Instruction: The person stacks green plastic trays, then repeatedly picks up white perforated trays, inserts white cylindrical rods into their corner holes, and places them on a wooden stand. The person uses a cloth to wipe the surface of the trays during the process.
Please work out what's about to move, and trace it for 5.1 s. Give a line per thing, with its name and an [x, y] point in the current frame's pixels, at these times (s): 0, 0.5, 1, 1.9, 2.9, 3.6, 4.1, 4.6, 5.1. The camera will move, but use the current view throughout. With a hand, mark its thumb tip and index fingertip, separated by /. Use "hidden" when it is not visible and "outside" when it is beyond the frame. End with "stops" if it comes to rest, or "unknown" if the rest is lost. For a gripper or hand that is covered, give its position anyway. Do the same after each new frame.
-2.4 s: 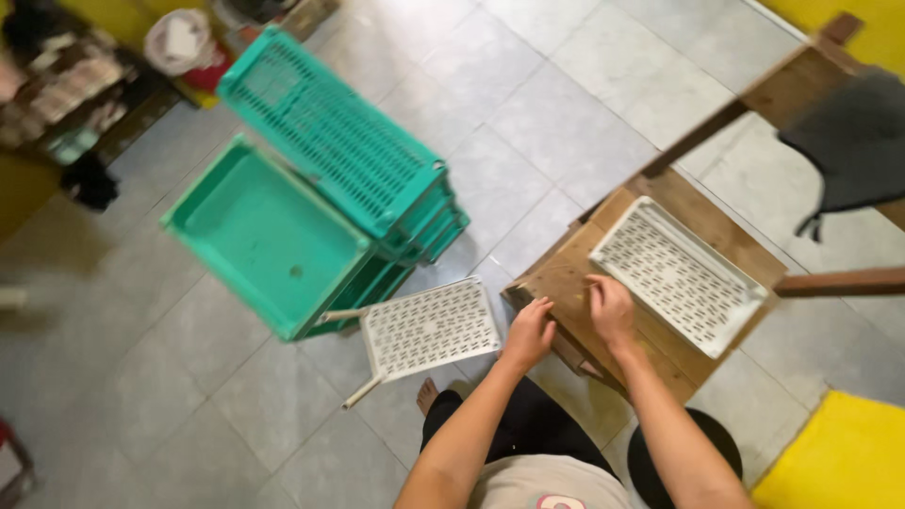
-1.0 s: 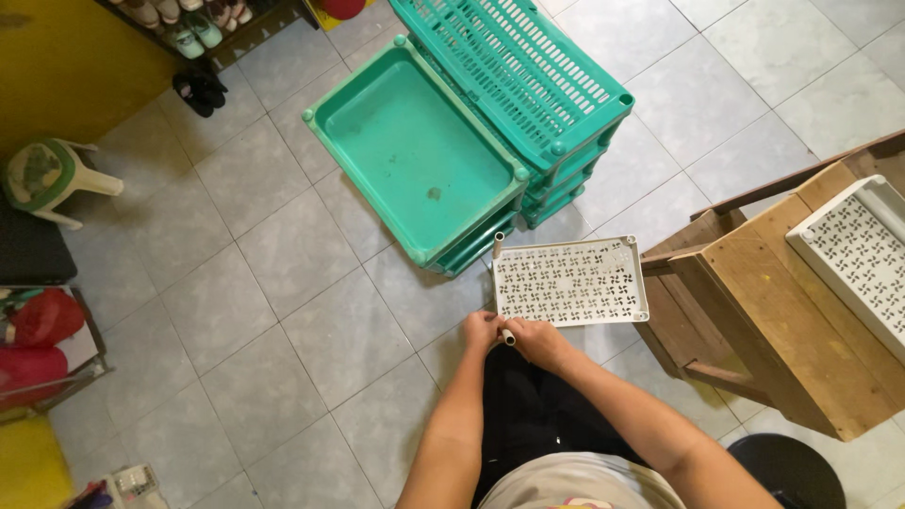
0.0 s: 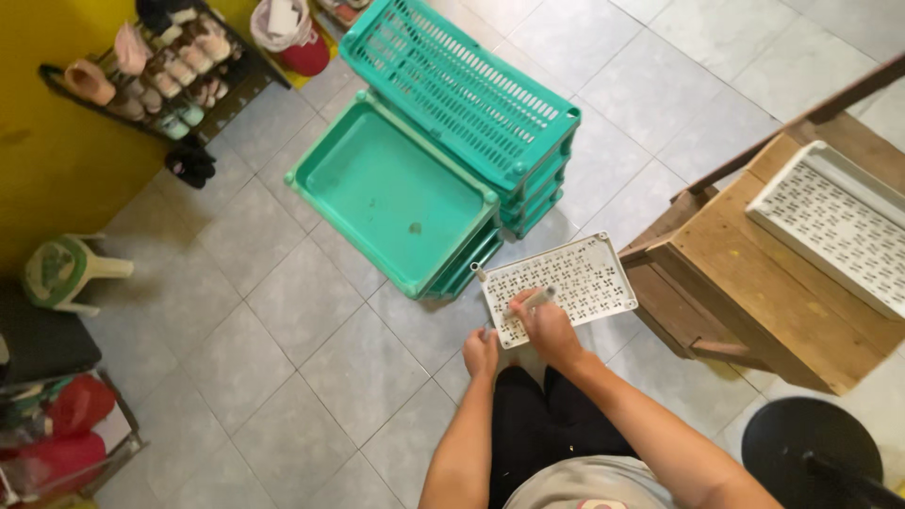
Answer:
white cylindrical rod: [539, 298] [746, 260] [824, 253] [855, 227] stops
white cylindrical rod: [479, 271] [479, 271] [479, 271] [479, 271] [489, 286] [625, 246] [838, 248] [806, 244] [836, 262]
left hand: [495, 325]/[485, 324] [730, 260]/[727, 252] [860, 236]/[845, 223] [631, 266]/[628, 256] [525, 309]/[505, 288] [583, 250]/[596, 249] [808, 218]/[814, 235] [792, 209]/[787, 230] [682, 233]/[684, 240]
right hand: [516, 306]/[521, 299] [779, 267]/[787, 251] [880, 251]/[874, 233] [659, 266]/[653, 259] [482, 289]/[489, 282] [639, 253]/[634, 232] [857, 252]/[864, 231] [836, 246]/[831, 232] [730, 257]/[723, 248]

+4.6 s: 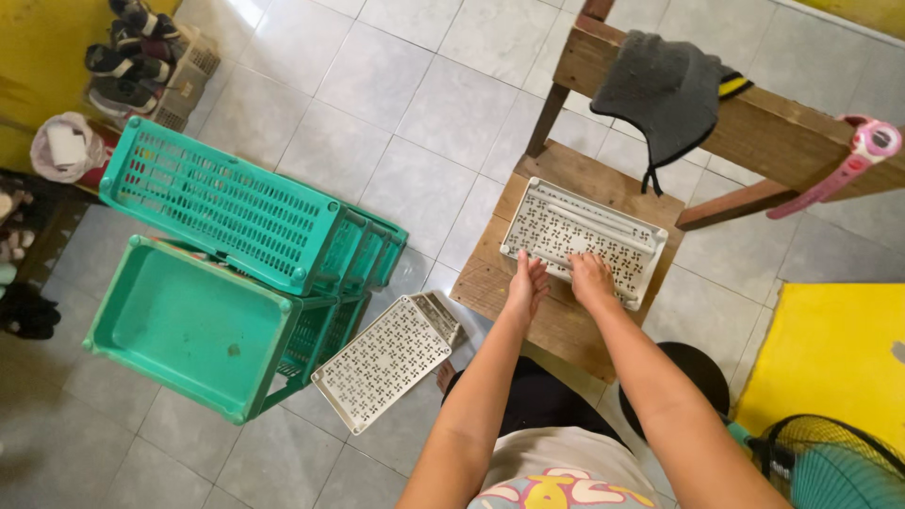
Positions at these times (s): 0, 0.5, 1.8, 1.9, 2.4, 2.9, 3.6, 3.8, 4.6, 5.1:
white perforated tray: [382, 363] [382, 363] [398, 354] [398, 350] [388, 354] [414, 380] [488, 380] [494, 382] [409, 337] [395, 341]
white cylindrical rod: [566, 263] [594, 272] [594, 272] [594, 272] [594, 272] [594, 272] [594, 272] [594, 272] hidden hidden
left hand: [521, 252]/[540, 259] [439, 301]/[455, 298] [349, 410]/[350, 402] [350, 409]/[348, 400] [402, 394]/[406, 390] [372, 433]/[365, 425] [402, 438]/[404, 425] [407, 439]/[407, 429] [341, 430]/[335, 413] [416, 374]/[432, 371]
right hand: [574, 269]/[568, 256] [479, 316]/[471, 309] [436, 359]/[440, 345] [435, 359]/[440, 345] [430, 361]/[440, 354] [476, 406]/[488, 397] [573, 483]/[575, 475] [579, 493]/[582, 485] [480, 376]/[483, 379] [442, 357]/[447, 357]

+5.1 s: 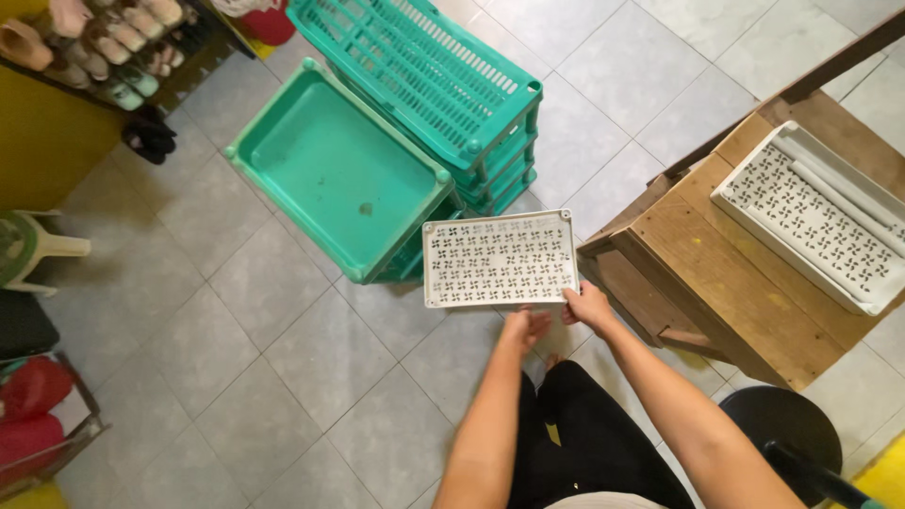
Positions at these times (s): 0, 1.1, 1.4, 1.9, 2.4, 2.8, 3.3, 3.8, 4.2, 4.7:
white perforated tray: [501, 260] [512, 270] [520, 261] [520, 275] [532, 296] [519, 294] [520, 296] [524, 299] [530, 305] [515, 297]
white perforated tray: hidden hidden hidden hidden [488, 250] [492, 255] [496, 261] [497, 264] [489, 276] [481, 259]
left hand: [527, 298]/[546, 302] [578, 261]/[591, 264] [469, 308]/[489, 299] [456, 313]/[471, 309] [456, 323]/[471, 315] [443, 290]/[459, 294] [442, 284]/[459, 284] [446, 279]/[464, 278] [426, 279]/[452, 285] [473, 251]/[470, 257]
right hand: [567, 289]/[569, 292] [583, 294]/[584, 297] [582, 287]/[603, 275] [445, 323]/[464, 320] [450, 331]/[467, 335] [459, 352]/[474, 348] [429, 297]/[444, 282] [433, 295]/[447, 288] [432, 314]/[444, 304] [539, 217]/[552, 232]

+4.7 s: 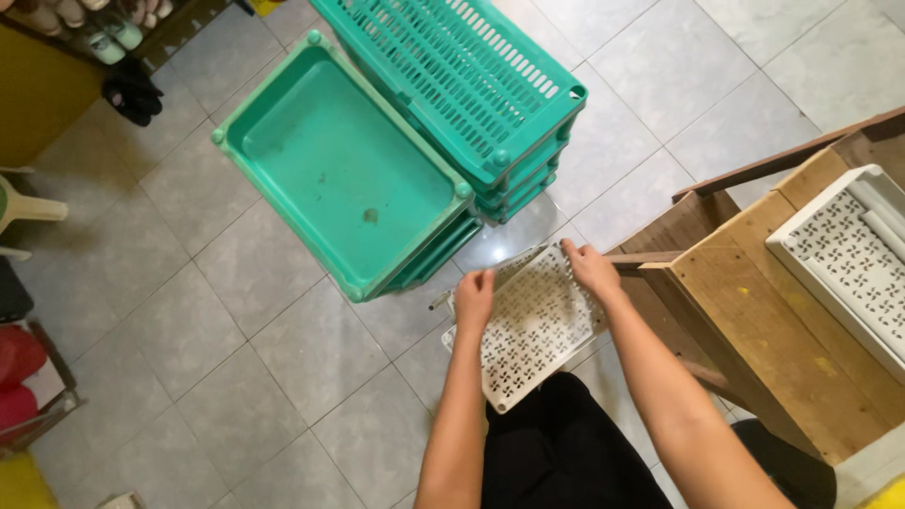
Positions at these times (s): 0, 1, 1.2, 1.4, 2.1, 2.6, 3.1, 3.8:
white perforated tray: [532, 325] [525, 362] [524, 365] [506, 374] [515, 315] [604, 282] [750, 264] [754, 266]
white perforated tray: [498, 280] [487, 290] [485, 299] [458, 305] [476, 313] [487, 318] stops
left hand: [490, 272]/[484, 276] [566, 273]/[564, 279] [564, 270]/[563, 282] [546, 259]/[539, 282] [424, 298]/[410, 295] [606, 318]/[602, 320] [813, 243]/[798, 231] [803, 242]/[783, 215]
right hand: [566, 240]/[577, 256] [565, 281]/[571, 298] [561, 285]/[569, 302] [557, 290]/[557, 298] [637, 258]/[626, 292] [822, 387]/[798, 385] outside outside

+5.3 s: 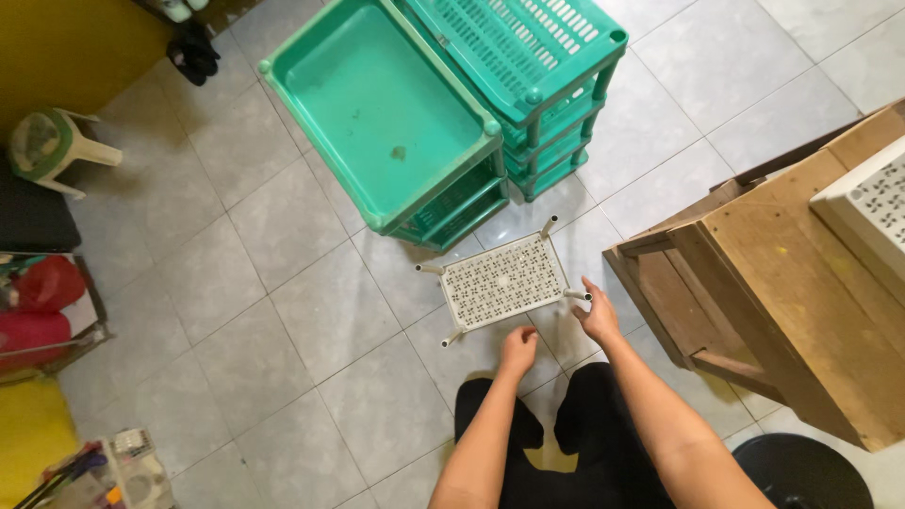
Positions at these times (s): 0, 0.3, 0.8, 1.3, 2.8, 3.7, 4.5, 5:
white perforated tray: [503, 281] [503, 280] [510, 283] [614, 299] outside outside outside outside
white cylindrical rod: [577, 296] [577, 296] [598, 313] [883, 476] outside outside outside outside
white cylindrical rod: [547, 228] [547, 228] [572, 228] outside hidden hidden hidden hidden
white cylindrical rod: [452, 338] [452, 338] [440, 345] [455, 373] outside outside hidden outside
left hand: [537, 329]/[535, 323] [489, 310]/[472, 315] [464, 324]/[454, 318] [520, 366]/[498, 339] outside outside outside outside
right hand: [568, 302]/[582, 271] [553, 296]/[567, 269] [573, 299]/[579, 281] [797, 422]/[806, 393] outside outside outside outside

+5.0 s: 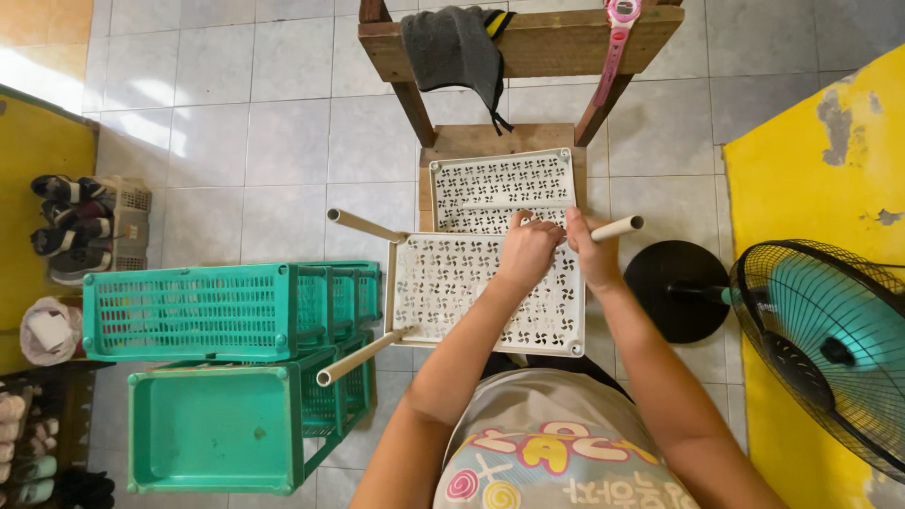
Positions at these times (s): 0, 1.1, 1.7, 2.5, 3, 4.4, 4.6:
white perforated tray: [486, 293] [488, 290] [489, 287] [493, 313] [486, 294] [486, 319] [486, 317]
white cylindrical rod: [612, 229] [611, 218] [648, 228] [508, 203] [496, 223] stops
white cylindrical rod: [361, 356] [364, 354] [371, 341] [345, 337] [345, 337] [296, 397] [292, 399]
left hand: [552, 240]/[558, 241] [548, 241]/[558, 232] [554, 232]/[566, 229] [483, 220]/[487, 219] [494, 248]/[492, 228] [385, 368]/[380, 341] [383, 371]/[381, 343]
right hand: [575, 210]/[581, 241] [564, 216]/[583, 242] [568, 220]/[582, 236] [534, 209]/[525, 198] [531, 188]/[528, 180] [359, 375]/[356, 362] [367, 374]/[350, 362]

